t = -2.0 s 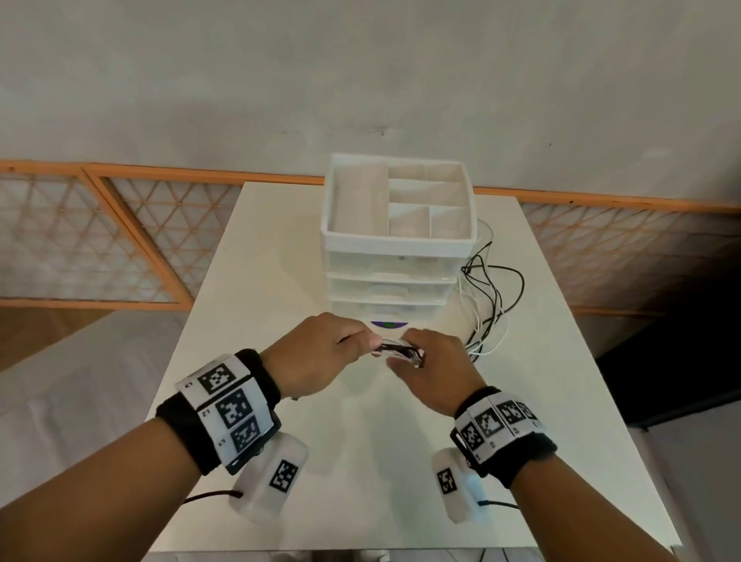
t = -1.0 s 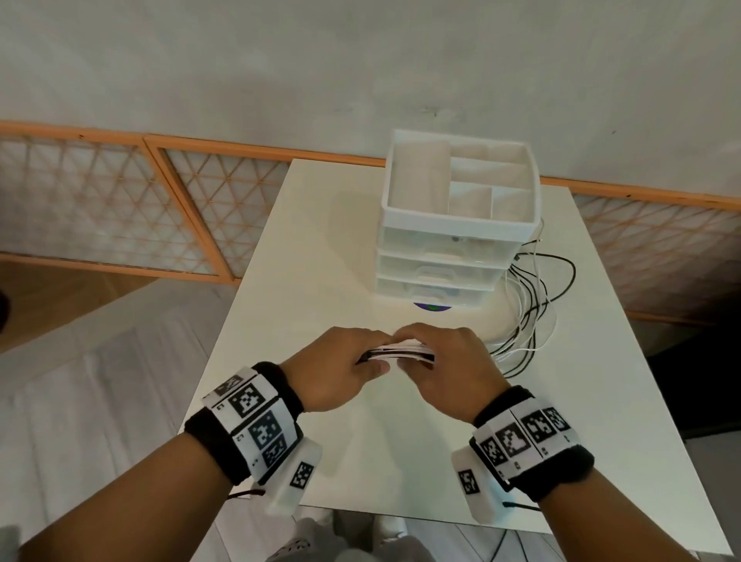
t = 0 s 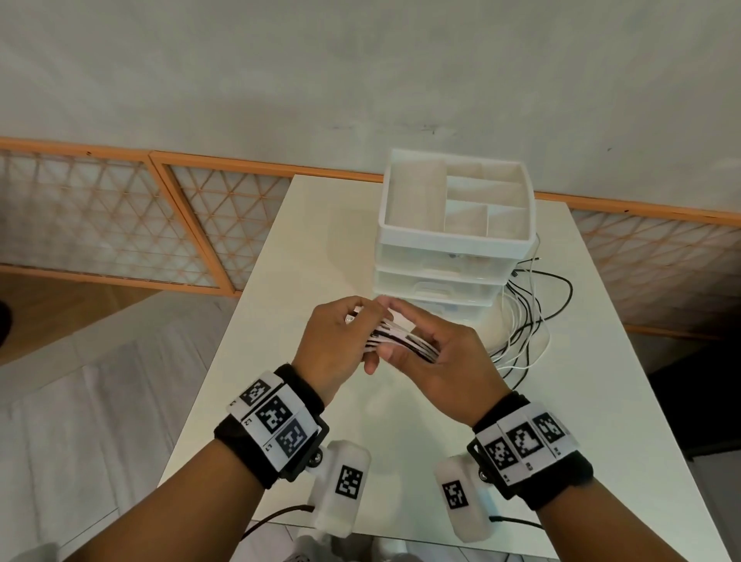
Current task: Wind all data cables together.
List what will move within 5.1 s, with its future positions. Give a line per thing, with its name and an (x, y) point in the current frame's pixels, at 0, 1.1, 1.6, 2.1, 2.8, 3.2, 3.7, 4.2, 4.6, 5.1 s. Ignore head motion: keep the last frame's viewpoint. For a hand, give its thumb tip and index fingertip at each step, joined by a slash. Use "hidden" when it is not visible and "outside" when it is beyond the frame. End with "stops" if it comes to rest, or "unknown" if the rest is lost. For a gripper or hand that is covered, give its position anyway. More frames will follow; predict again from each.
bundle of black and white data cables: (408, 338) (421, 318) (415, 259) (382, 297) (405, 328) (404, 306) (387, 289) (389, 293) (401, 331) (340, 288)
left hand: (386, 298)/(388, 325) (413, 282)/(385, 334) (364, 243)/(371, 296) (416, 286)/(414, 308) (419, 337)/(415, 344) (424, 309)/(408, 340) (428, 275)/(397, 313) (431, 276)/(402, 316) (436, 354)/(395, 363) (360, 286)/(357, 307)
right hand: (383, 343)/(379, 305) (437, 328)/(439, 345) (466, 313)/(447, 308) (400, 353)/(391, 311) (421, 306)/(388, 301) (420, 279)/(396, 265) (405, 362)/(422, 376) (414, 358)/(417, 367) (441, 344)/(441, 344) (448, 309)/(446, 328)

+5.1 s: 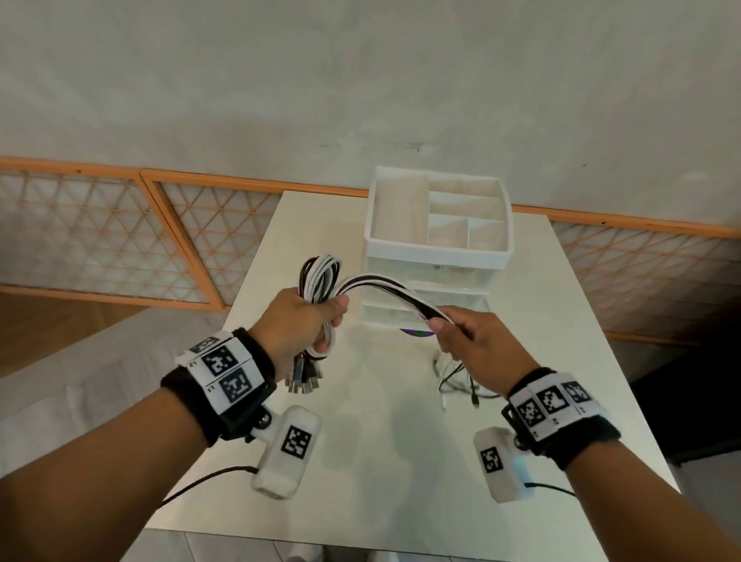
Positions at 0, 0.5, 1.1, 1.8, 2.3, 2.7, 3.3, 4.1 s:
bundle of black and white data cables: (326, 299) (346, 308) (328, 264) (346, 286) (393, 347) (390, 340) (372, 310) (361, 298)
left hand: (346, 297)/(343, 318) (397, 300)/(379, 310) (354, 238)/(357, 249) (379, 266)/(378, 281) (425, 359)/(401, 373) (414, 355)/(411, 353) (417, 287)/(400, 312) (398, 291)/(386, 303)
right hand: (431, 318)/(428, 336) (365, 353)/(351, 321) (450, 341)/(458, 348) (378, 375)/(383, 377) (427, 321)/(429, 332) (437, 322)/(447, 331) (395, 316)/(381, 317) (374, 338)/(365, 323)

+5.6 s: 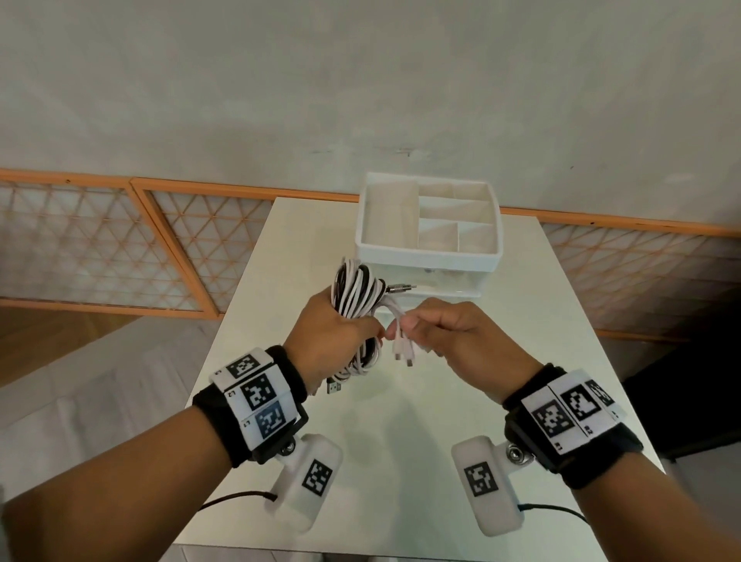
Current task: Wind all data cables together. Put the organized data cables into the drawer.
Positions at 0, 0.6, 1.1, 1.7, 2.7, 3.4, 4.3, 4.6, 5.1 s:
bundle of black and white data cables: (359, 315) (363, 322) (367, 323) (375, 313) (360, 330) (351, 334) (390, 313) (460, 315) (463, 292)
translucent plastic drawer: hidden hidden hidden hidden hidden hidden hidden (422, 313) (408, 334)
left hand: (377, 327)/(379, 317) (384, 341)/(385, 329) (393, 345)/(397, 346) (400, 342)/(398, 276) (395, 338)/(383, 308) (375, 312)/(386, 304) (409, 324)/(406, 315) (417, 306)/(416, 306) (423, 356)/(420, 354)
right hand: (404, 318)/(389, 339) (396, 311)/(388, 316) (389, 324)/(388, 335) (389, 336)/(385, 336) (399, 307)/(390, 305) (355, 327)/(379, 273) (370, 342)/(388, 292) (442, 337)/(454, 295) (450, 318)/(462, 271)

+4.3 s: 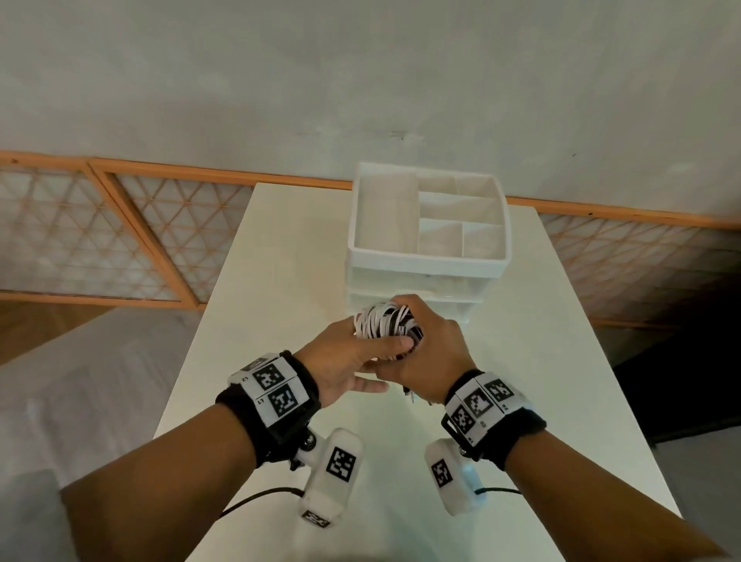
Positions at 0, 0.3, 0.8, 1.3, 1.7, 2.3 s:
bundle of black and white data cables: (388, 330) (464, 328) (469, 304) (403, 305) (395, 322) (427, 334)
translucent plastic drawer: hidden (421, 324) (406, 346) stops
left hand: (412, 346)/(405, 331) (416, 315)/(415, 316) (424, 374)/(420, 371) (402, 388)/(402, 364) (401, 346)/(417, 329) (400, 349)/(418, 321)
right hand: (367, 365)/(386, 305) (445, 353)/(456, 303) (455, 333)/(468, 279) (402, 335)/(399, 276) (398, 362)/(391, 320) (410, 384)/(422, 337)

